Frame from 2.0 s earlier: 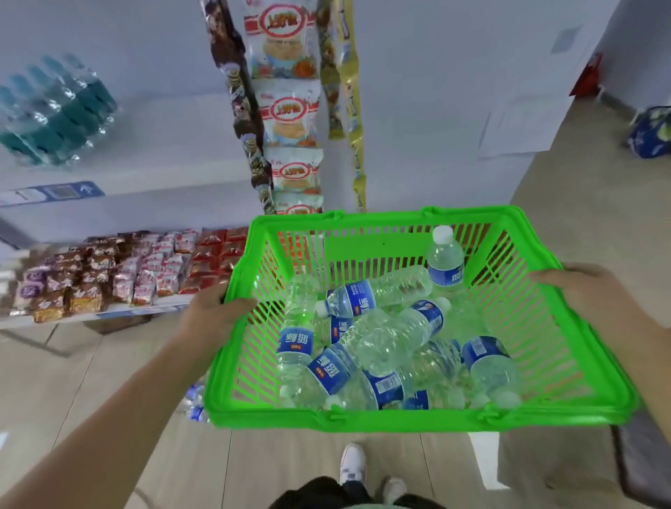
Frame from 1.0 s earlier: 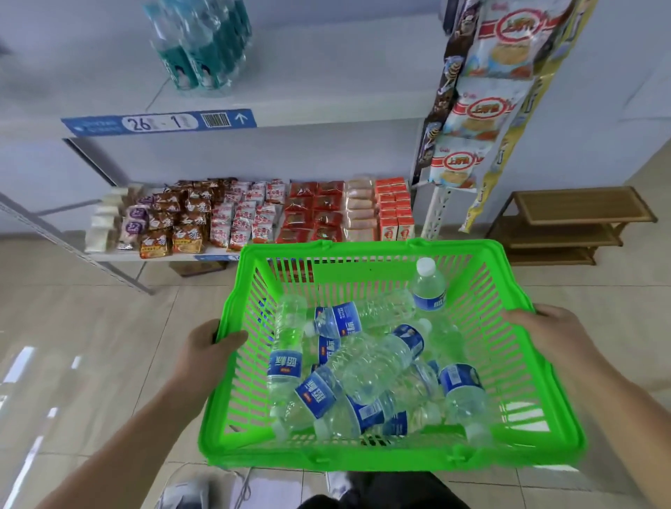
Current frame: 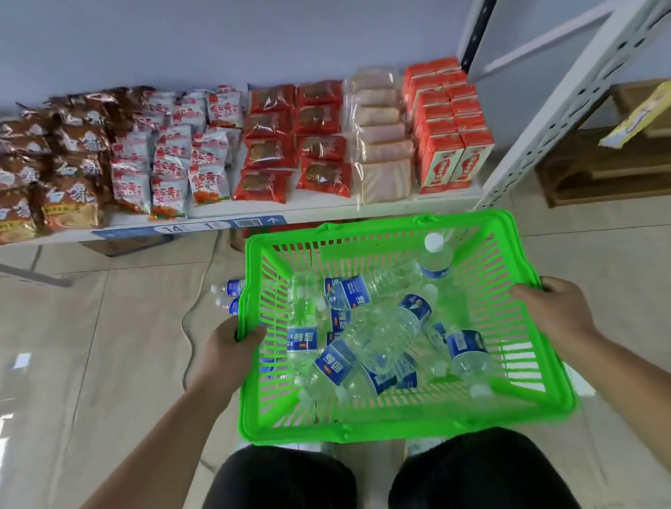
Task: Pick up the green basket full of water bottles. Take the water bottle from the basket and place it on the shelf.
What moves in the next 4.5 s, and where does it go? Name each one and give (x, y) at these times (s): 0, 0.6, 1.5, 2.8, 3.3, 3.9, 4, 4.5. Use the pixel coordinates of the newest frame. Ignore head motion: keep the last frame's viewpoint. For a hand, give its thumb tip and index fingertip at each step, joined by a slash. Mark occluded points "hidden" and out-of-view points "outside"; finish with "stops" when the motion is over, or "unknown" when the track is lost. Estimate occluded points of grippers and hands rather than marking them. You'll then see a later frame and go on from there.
green plastic basket: (393, 331) (349, 309) (288, 257) stops
clear water bottle with blue label: (434, 269) (434, 269) (401, 262) (376, 159) outside outside outside outside
left hand: (264, 322)/(260, 335) (286, 302)/(283, 307) (285, 288)/(274, 280) (399, 165)/(365, 107) unknown
right hand: (511, 290)/(522, 305) (437, 281)/(444, 292) (374, 267)/(388, 255) outside unknown

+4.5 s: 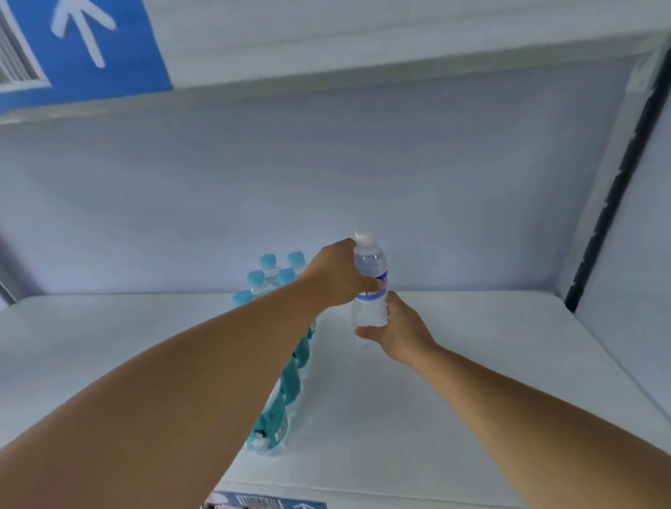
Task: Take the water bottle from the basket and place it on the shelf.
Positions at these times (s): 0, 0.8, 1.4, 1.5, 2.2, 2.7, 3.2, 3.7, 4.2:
clear water bottle with blue label: (369, 285) (358, 263) stops
left hand: (382, 282)/(361, 256) (351, 267)/(344, 238) (368, 339)/(366, 328) (372, 375)/(373, 367) outside outside outside outside outside
right hand: (353, 330)/(370, 301) (346, 303)/(361, 278) (369, 338)/(381, 319) (377, 359)/(383, 345) outside outside outside outside outside

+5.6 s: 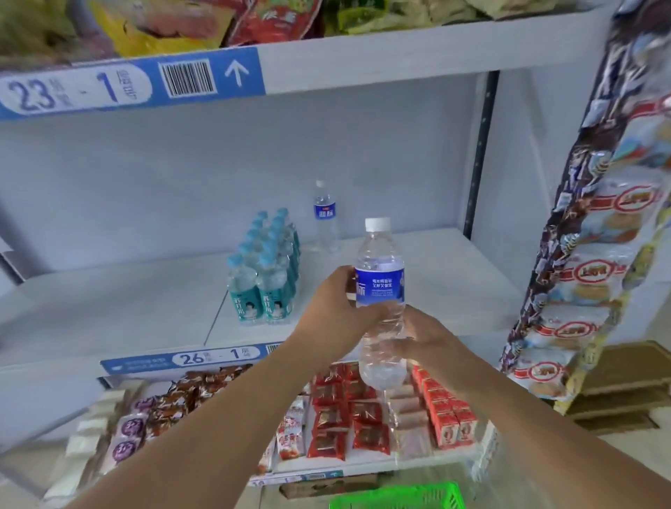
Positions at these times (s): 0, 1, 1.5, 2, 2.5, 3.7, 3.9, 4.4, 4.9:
clear water bottle with blue label: (381, 304) (360, 225) (354, 218) stops
left hand: (397, 305)/(372, 275) (349, 278)/(343, 280) (351, 281)/(347, 281) (362, 299)/(357, 299) (368, 421)/(361, 424) outside outside outside (407, 468)/(380, 461)
right hand: (373, 343)/(370, 310) (351, 242)/(362, 227) (346, 238)/(355, 220) (364, 249)/(373, 242) (382, 405)/(390, 405) outside outside outside outside/(407, 498)

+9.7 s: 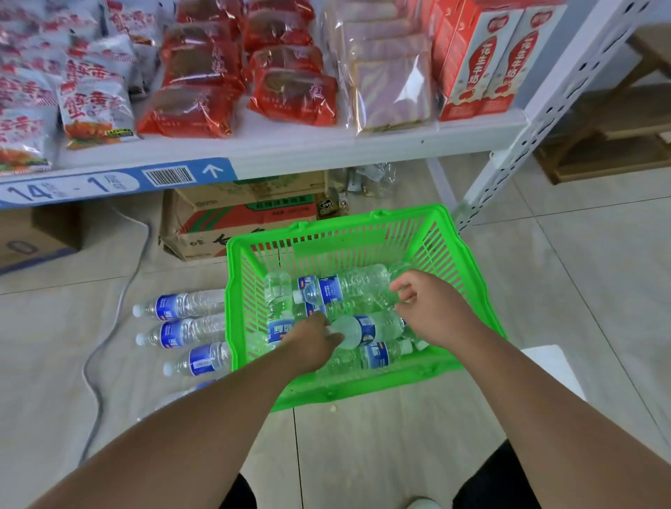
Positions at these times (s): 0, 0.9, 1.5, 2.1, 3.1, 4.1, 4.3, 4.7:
clear water bottle with blue label: (369, 329) hidden hidden hidden hidden outside stops

